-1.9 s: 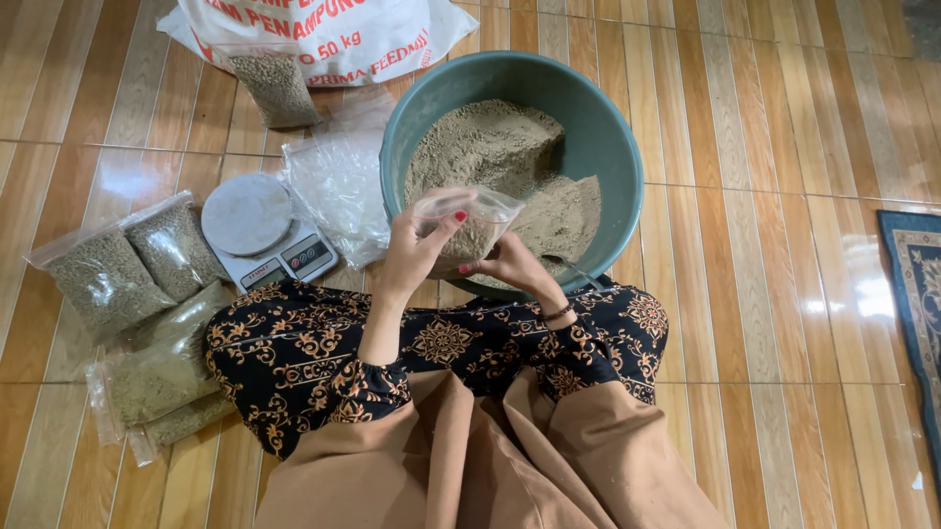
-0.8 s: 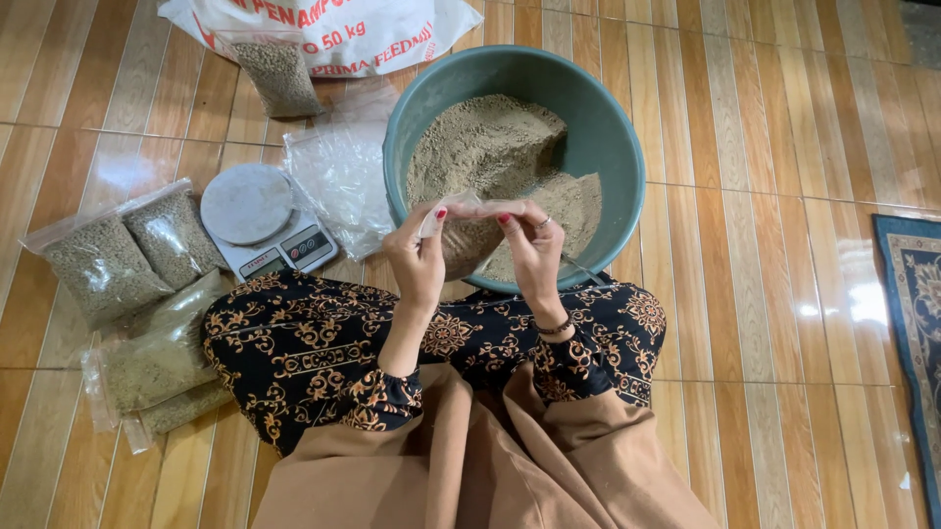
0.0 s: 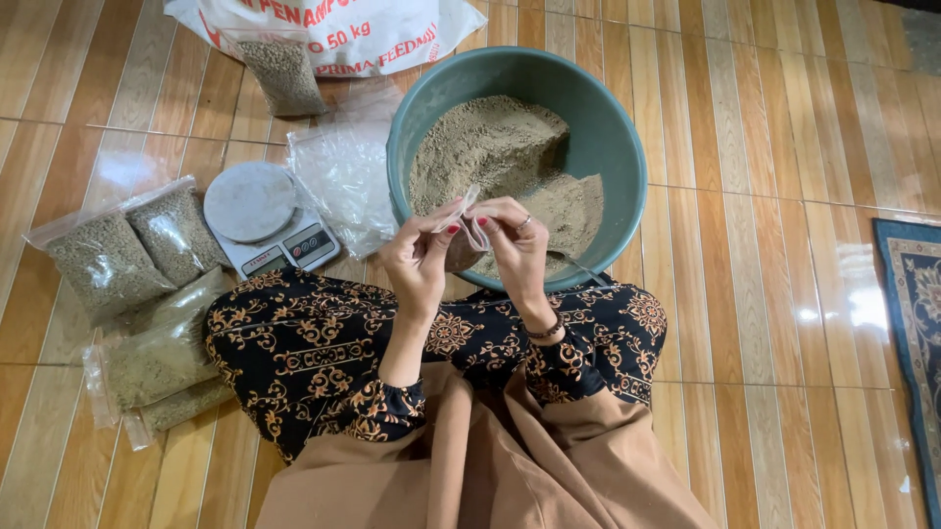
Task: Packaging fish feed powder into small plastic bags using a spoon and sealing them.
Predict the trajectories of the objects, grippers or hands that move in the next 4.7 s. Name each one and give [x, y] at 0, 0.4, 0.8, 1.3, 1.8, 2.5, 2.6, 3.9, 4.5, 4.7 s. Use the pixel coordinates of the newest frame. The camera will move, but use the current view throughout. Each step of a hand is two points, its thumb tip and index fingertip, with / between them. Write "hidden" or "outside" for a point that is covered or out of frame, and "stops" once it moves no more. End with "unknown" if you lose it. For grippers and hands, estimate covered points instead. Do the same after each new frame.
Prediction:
clear zip bag filled with fish feed: [463, 235] [477, 223] [482, 215] [471, 241] [465, 245] [466, 250] stops
left hand: [458, 221]/[458, 221] [446, 199]/[450, 208] [472, 196]/[476, 205] [444, 215]/[445, 233] [427, 227]/[427, 231] [422, 234]/[424, 241] [425, 235]/[425, 241] stops
right hand: [480, 214]/[470, 217] [522, 191]/[509, 193] [506, 196]/[496, 196] [516, 207]/[507, 216] [514, 211]/[502, 218] [527, 219]/[526, 217] [525, 218]/[524, 219] [517, 226]/[518, 229] [525, 224]/[518, 229] [525, 224]/[520, 227]

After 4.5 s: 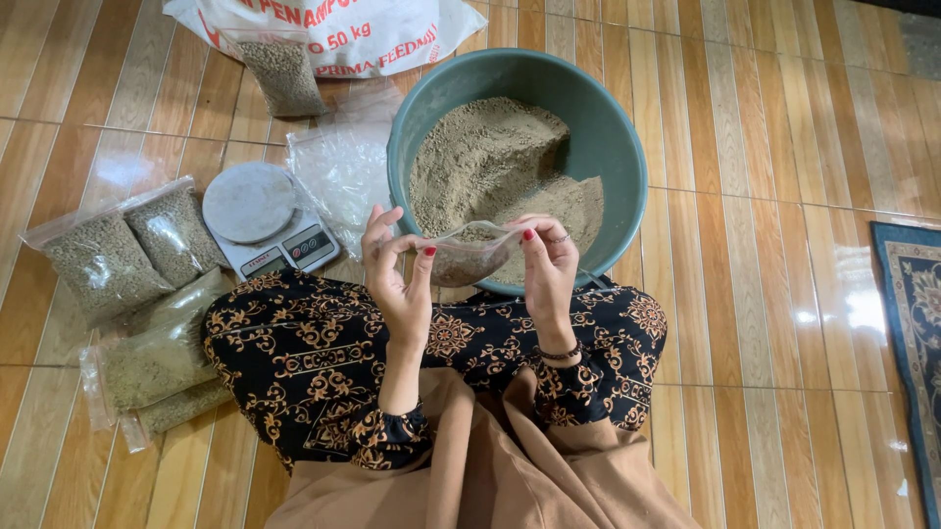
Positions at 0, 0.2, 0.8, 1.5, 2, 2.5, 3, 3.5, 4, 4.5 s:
right hand: [524, 226]/[518, 230] [525, 225]/[520, 228] [526, 222]/[527, 227] [508, 230]/[509, 232] [518, 228]/[516, 232] [516, 229]/[517, 233] [502, 233]/[503, 234] [502, 232]/[503, 236] [506, 233]/[507, 235] [495, 237]/[499, 236]

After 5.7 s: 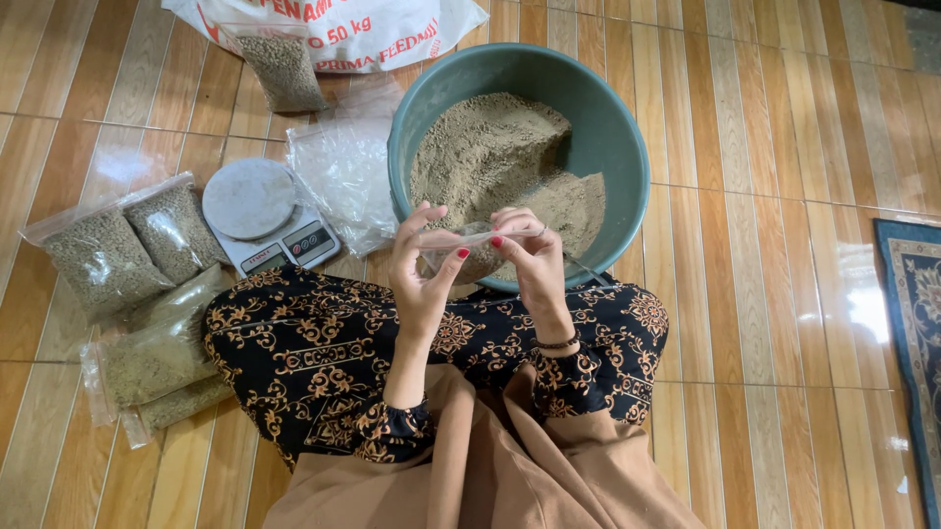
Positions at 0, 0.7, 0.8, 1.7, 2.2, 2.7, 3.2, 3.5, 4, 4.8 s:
left hand: [468, 243]/[460, 239] [476, 241]/[472, 237] [477, 241]/[472, 238] [476, 241]/[476, 240] [483, 238]/[483, 238] [475, 239]/[473, 238] [462, 245]/[460, 244] [454, 243]/[453, 244] [442, 240]/[440, 241] [432, 237]/[432, 236]
right hand: [486, 239]/[494, 239] [482, 239]/[490, 240] [483, 239]/[489, 240] [475, 243]/[482, 241] [477, 241]/[485, 239] [478, 238]/[485, 239] [484, 235]/[493, 235] [493, 230]/[499, 231] [502, 225]/[508, 222] [519, 220]/[518, 219]

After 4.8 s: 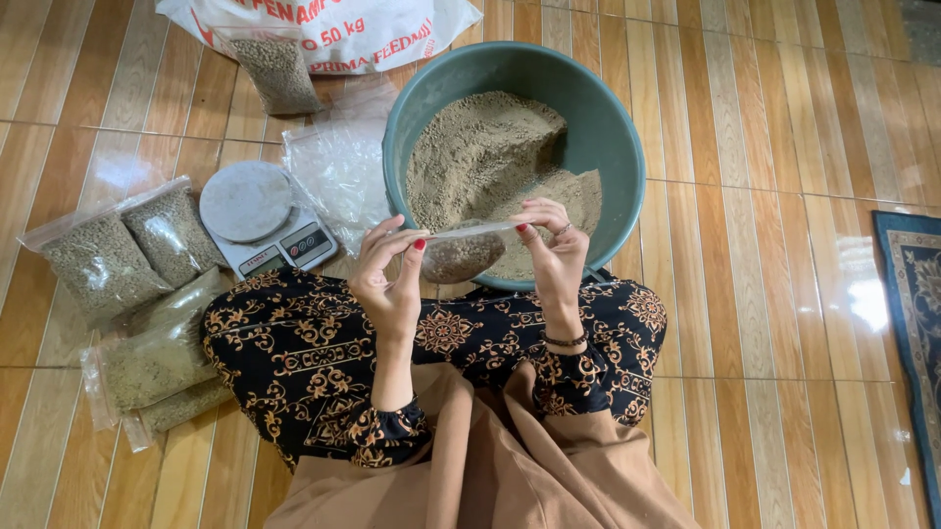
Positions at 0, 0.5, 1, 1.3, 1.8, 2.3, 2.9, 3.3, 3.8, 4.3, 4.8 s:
clear zip bag filled with fish feed: [463, 250] [475, 244] [498, 232] [501, 217] [505, 239] [493, 231] [491, 224] [485, 214] [488, 218] [489, 210] [470, 214]
left hand: [425, 237]/[425, 235] [448, 244]/[448, 247] [518, 239]/[521, 243] [544, 229]/[546, 227] [506, 186]/[500, 199] [499, 197]/[476, 186] [482, 188]/[468, 183] [482, 193]/[459, 176] [487, 193]/[462, 172] [463, 194]/[460, 174] [463, 215]/[443, 190]
right hand: [511, 218]/[511, 217] [516, 210]/[515, 205] [497, 253]/[530, 229] [503, 247]/[521, 231] [519, 231]/[523, 226] [518, 222]/[511, 228] [508, 221]/[510, 219] [506, 223]/[504, 230] [504, 231]/[500, 235] [501, 240]/[504, 225] [495, 242]/[500, 213]

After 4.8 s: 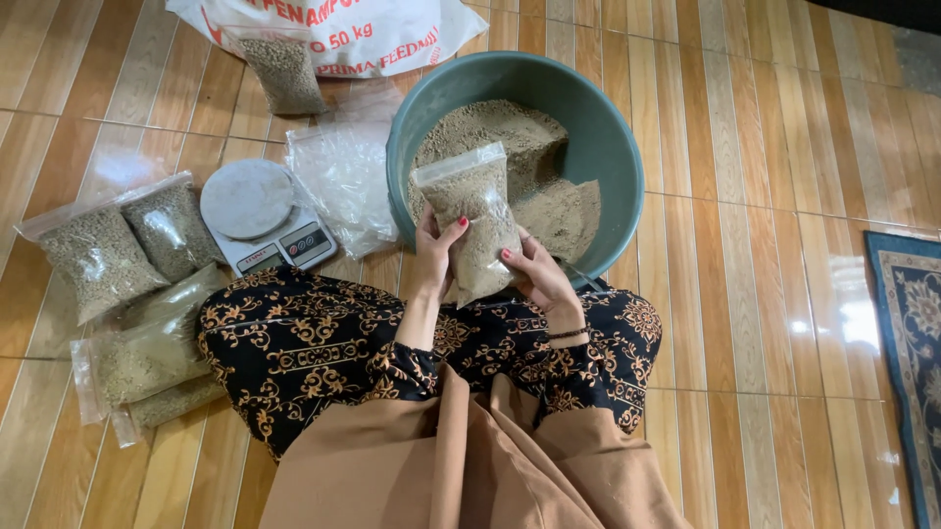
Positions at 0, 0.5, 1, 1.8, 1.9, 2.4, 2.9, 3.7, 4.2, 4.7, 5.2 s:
clear zip bag filled with fish feed: [475, 220] [481, 223] [394, 245] [115, 318] [112, 318] [114, 333] [126, 325] stops
empty clear zip bag: hidden hidden hidden hidden hidden hidden [340, 186] [339, 191] [344, 193] [342, 202] [390, 192]
left hand: [468, 221]/[448, 196] [491, 223]/[466, 200] [388, 232]/[370, 238] [85, 320]/[104, 340] [84, 314]/[99, 343] [127, 327]/[85, 375] [376, 227]/[361, 210] [352, 239]/[350, 242] [344, 242]/[346, 251] [314, 233]/[324, 238] [449, 179]/[454, 188]
right hand: [498, 249]/[504, 221] [501, 259]/[504, 229] [503, 242]/[483, 234] [500, 248]/[480, 242] [501, 247]/[482, 242] [502, 247]/[485, 241] [505, 244]/[488, 236] [504, 243]/[489, 237] [507, 243]/[491, 239] [507, 244]/[491, 240] [497, 233]/[503, 210]

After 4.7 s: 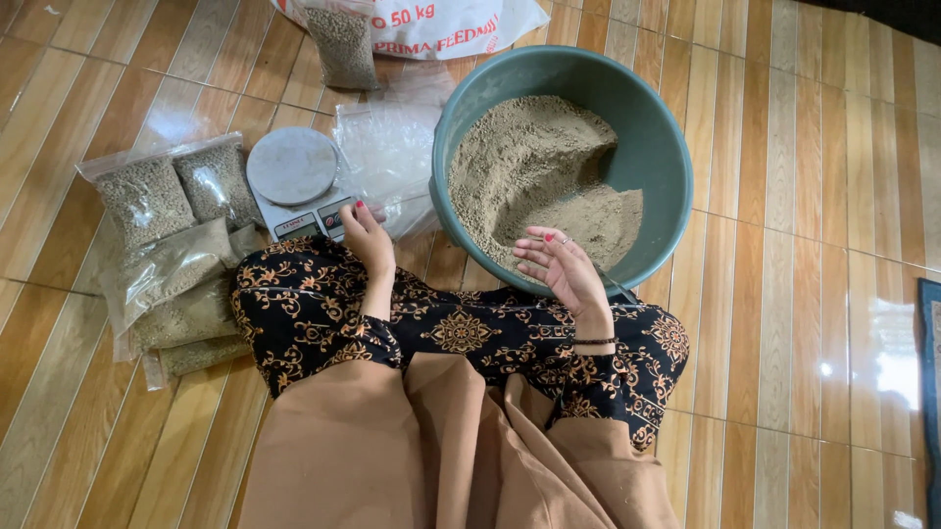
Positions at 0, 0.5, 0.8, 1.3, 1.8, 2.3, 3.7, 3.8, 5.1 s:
empty clear zip bag: [388, 173] [440, 167] [482, 165] [509, 151] [539, 177] [554, 203] [561, 183] [554, 179] [553, 167]
left hand: [358, 201]/[367, 207] [502, 160]/[505, 170] [522, 164]/[515, 180] [539, 186]/[537, 186] [552, 206]/[550, 192] [551, 205]/[551, 200] [545, 204]/[549, 199] [541, 201]/[547, 196] [535, 199]/[555, 170]
right hand: [548, 235]/[532, 229] [541, 222]/[550, 199] [511, 211]/[524, 189] [567, 190]/[562, 190] [564, 195]/[562, 198] [562, 196]/[559, 202] [554, 200]/[569, 192] [557, 205]/[563, 198] [587, 205]/[589, 194]

